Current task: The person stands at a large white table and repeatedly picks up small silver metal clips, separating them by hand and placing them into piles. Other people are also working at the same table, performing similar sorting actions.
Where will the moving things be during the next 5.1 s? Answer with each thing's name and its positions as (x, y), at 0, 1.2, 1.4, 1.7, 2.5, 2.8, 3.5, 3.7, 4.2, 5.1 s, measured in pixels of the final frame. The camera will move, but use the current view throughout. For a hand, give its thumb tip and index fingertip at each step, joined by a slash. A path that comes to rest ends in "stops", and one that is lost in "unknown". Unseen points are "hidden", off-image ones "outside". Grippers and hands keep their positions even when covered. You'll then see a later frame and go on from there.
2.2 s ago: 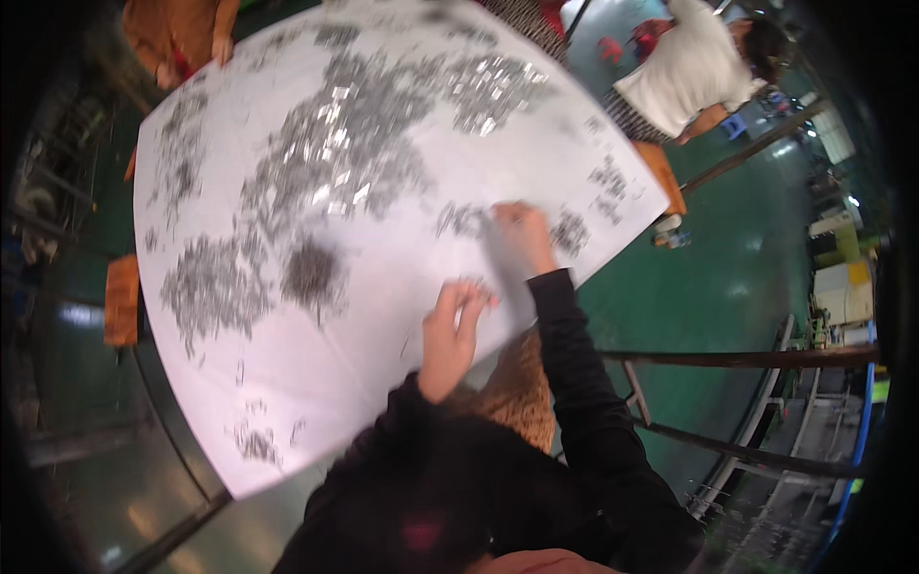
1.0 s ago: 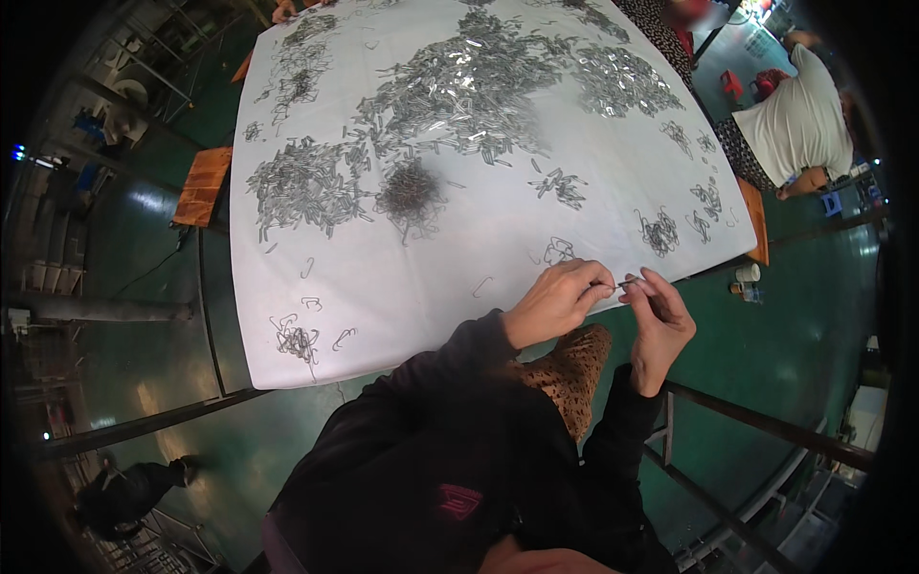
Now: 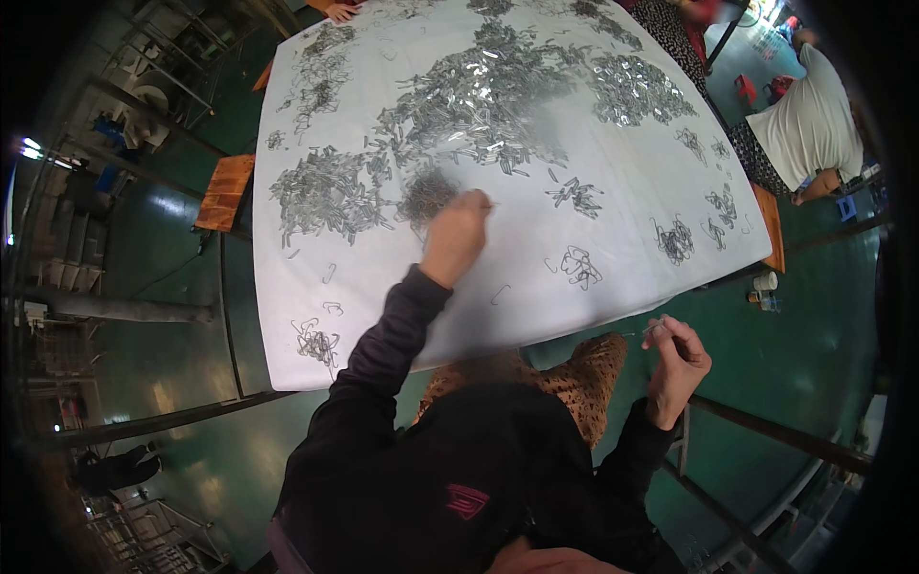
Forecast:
chain of small silver metal clips: (655, 324) (642, 335) (628, 350) (616, 347) (646, 340) (638, 342) (638, 350) (641, 349) (641, 357) (632, 335)
left hand: (487, 211)/(487, 207) (630, 335)/(632, 330) (622, 347)/(621, 343) (608, 347)/(609, 340) (634, 354)/(633, 344) (620, 353)/(621, 339) (459, 222)/(464, 216) (458, 222)/(463, 216) (512, 201)/(511, 193) (631, 338)/(633, 336)
right hand: (658, 329)/(666, 318) (673, 315)/(680, 301) (609, 212)/(602, 204) (599, 221)/(591, 214) (653, 346)/(665, 329) (646, 346)/(658, 336) (655, 352)/(662, 345) (657, 350)/(662, 342) (658, 357)/(664, 349) (630, 348)/(633, 340)

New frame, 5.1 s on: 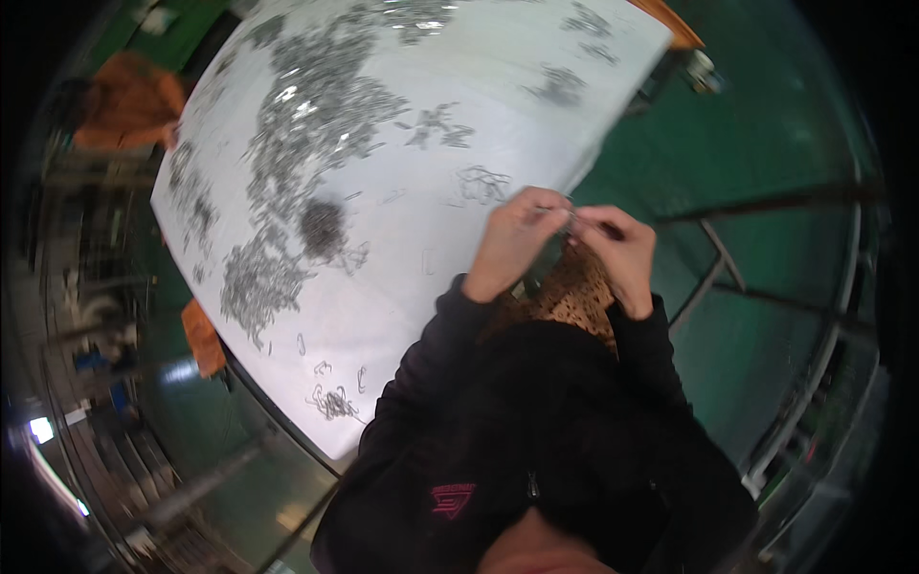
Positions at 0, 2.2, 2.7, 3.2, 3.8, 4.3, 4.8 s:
chain of small silver metal clips: (572, 214) hidden hidden hidden (622, 162) (617, 180) (608, 183)
left hand: (568, 219)/(571, 215) (620, 271)/(627, 264) (616, 240)/(619, 226) (604, 231)/(604, 225) (617, 193)/(607, 183) (606, 208)/(592, 201) (605, 214)/(582, 186)
right hand: (581, 227)/(579, 216) (509, 118)/(498, 118) (513, 108)/(504, 105) (553, 106)/(548, 97) (631, 160)/(629, 134) (627, 175)/(627, 142) (637, 158)/(634, 135)

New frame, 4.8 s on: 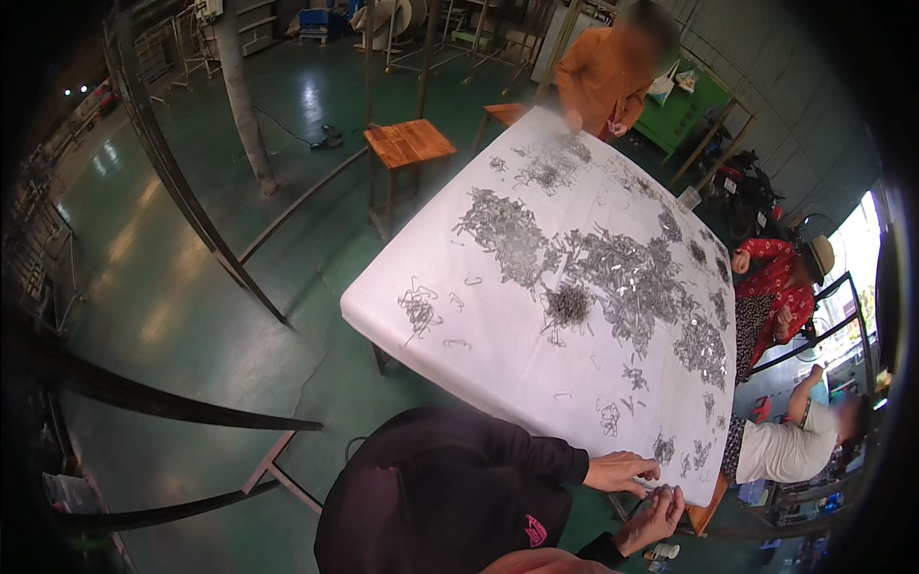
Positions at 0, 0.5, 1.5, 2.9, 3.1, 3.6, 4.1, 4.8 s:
chain of small silver metal clips: (653, 485) (661, 507) (656, 497) (647, 496) (651, 498) hidden hidden hidden
left hand: (647, 488)/(651, 473) (596, 353)/(595, 350) (591, 331)/(594, 326) (572, 325)/(574, 321) (574, 327)/(572, 324) (603, 311)/(602, 304) (585, 346)/(585, 342) (565, 331)/(566, 325)
right hand: (669, 494)/(677, 488) (683, 512)/(683, 502) (664, 501)/(672, 498) (672, 500)/(679, 494) (672, 505)/(669, 498) (674, 497)/(674, 492) (661, 487)/(667, 482) (658, 496)/(667, 490)

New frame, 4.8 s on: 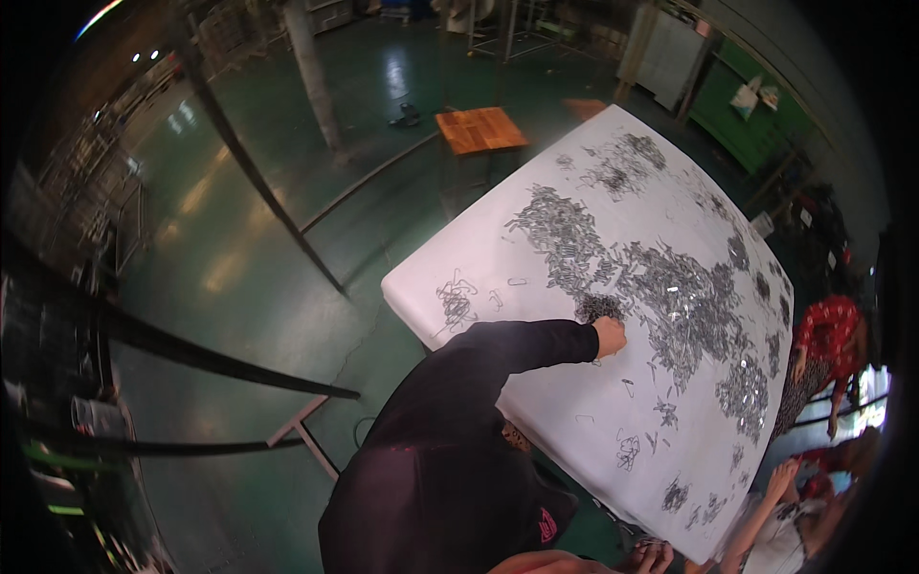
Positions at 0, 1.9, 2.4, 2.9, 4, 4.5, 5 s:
chain of small silver metal clips: hidden hidden hidden hidden (647, 548) (615, 526) (606, 512)
left hand: (608, 347)/(610, 342) (579, 385)/(577, 379) (604, 384)/(601, 383) (643, 407)/(643, 403) (649, 542)/(658, 539) (613, 520)/(617, 518) (607, 507)/(609, 507)

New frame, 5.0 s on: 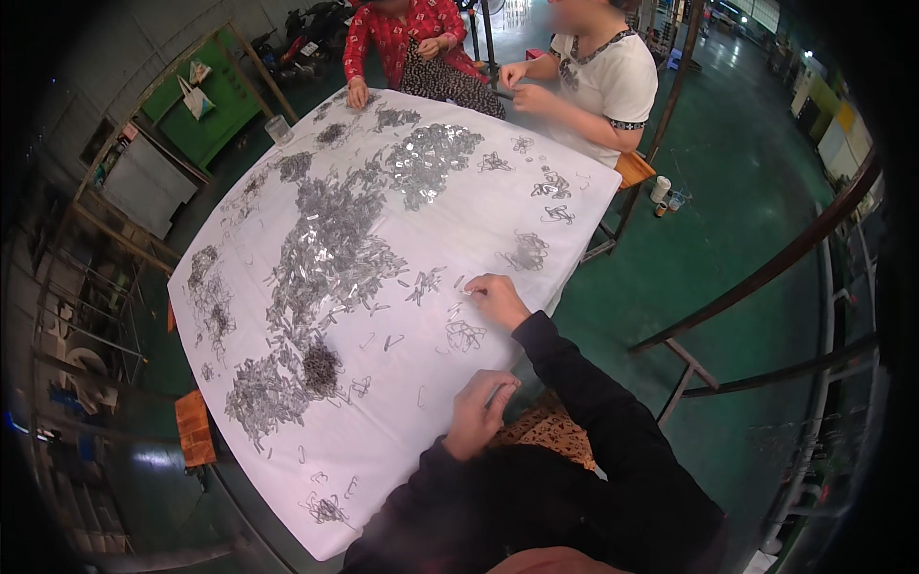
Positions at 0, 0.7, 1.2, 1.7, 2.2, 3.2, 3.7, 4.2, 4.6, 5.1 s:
chain of small silver metal clips: (517, 386) (528, 339) (543, 347) (533, 350) (524, 359) (508, 376) (515, 380) (525, 361) (531, 353) (533, 365)
left hand: (510, 387)/(510, 383) (523, 359)/(520, 353) (527, 368)/(523, 360) (394, 340)/(392, 337) (514, 358)/(515, 353) (498, 374)/(499, 371) (505, 381)/(505, 378) (519, 368)/(518, 365) (525, 363)/(522, 356) (369, 339)/(366, 337)
right hand: (478, 295)/(470, 289) (535, 337)/(530, 308) (549, 346)/(552, 327) (543, 344)/(540, 333) (537, 357)/(533, 347) (472, 291)/(467, 291) (497, 307)/(489, 307) (533, 346)/(526, 338) (541, 351)/(542, 336) (541, 356)/(540, 347)

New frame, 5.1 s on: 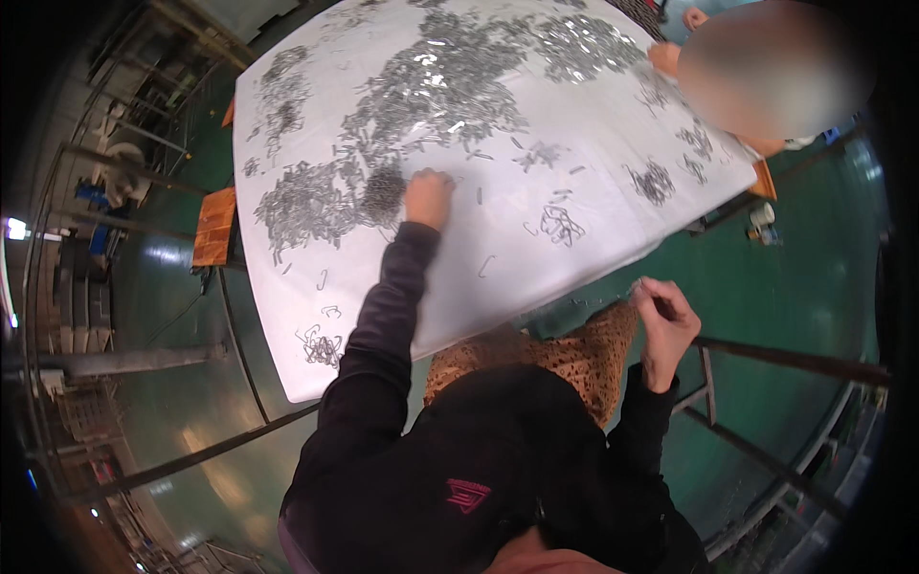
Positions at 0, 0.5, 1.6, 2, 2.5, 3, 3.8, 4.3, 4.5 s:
chain of small silver metal clips: (626, 294) (623, 288) (585, 309) (594, 299) (630, 288) (614, 293) stops
left hand: (452, 184)/(449, 181) (612, 289)/(613, 284) (583, 299)/(583, 299) (595, 286)/(595, 283) (616, 299)/(613, 290) (429, 232)/(424, 229) (499, 203)/(504, 200) (613, 299)/(614, 288) (609, 297)/(610, 287)
right hand: (638, 290)/(643, 281) (632, 292)/(636, 280) (547, 192)/(548, 188) (615, 247)/(614, 234) (642, 286)/(649, 273) (629, 289)/(633, 280) (626, 301)/(628, 292) stops

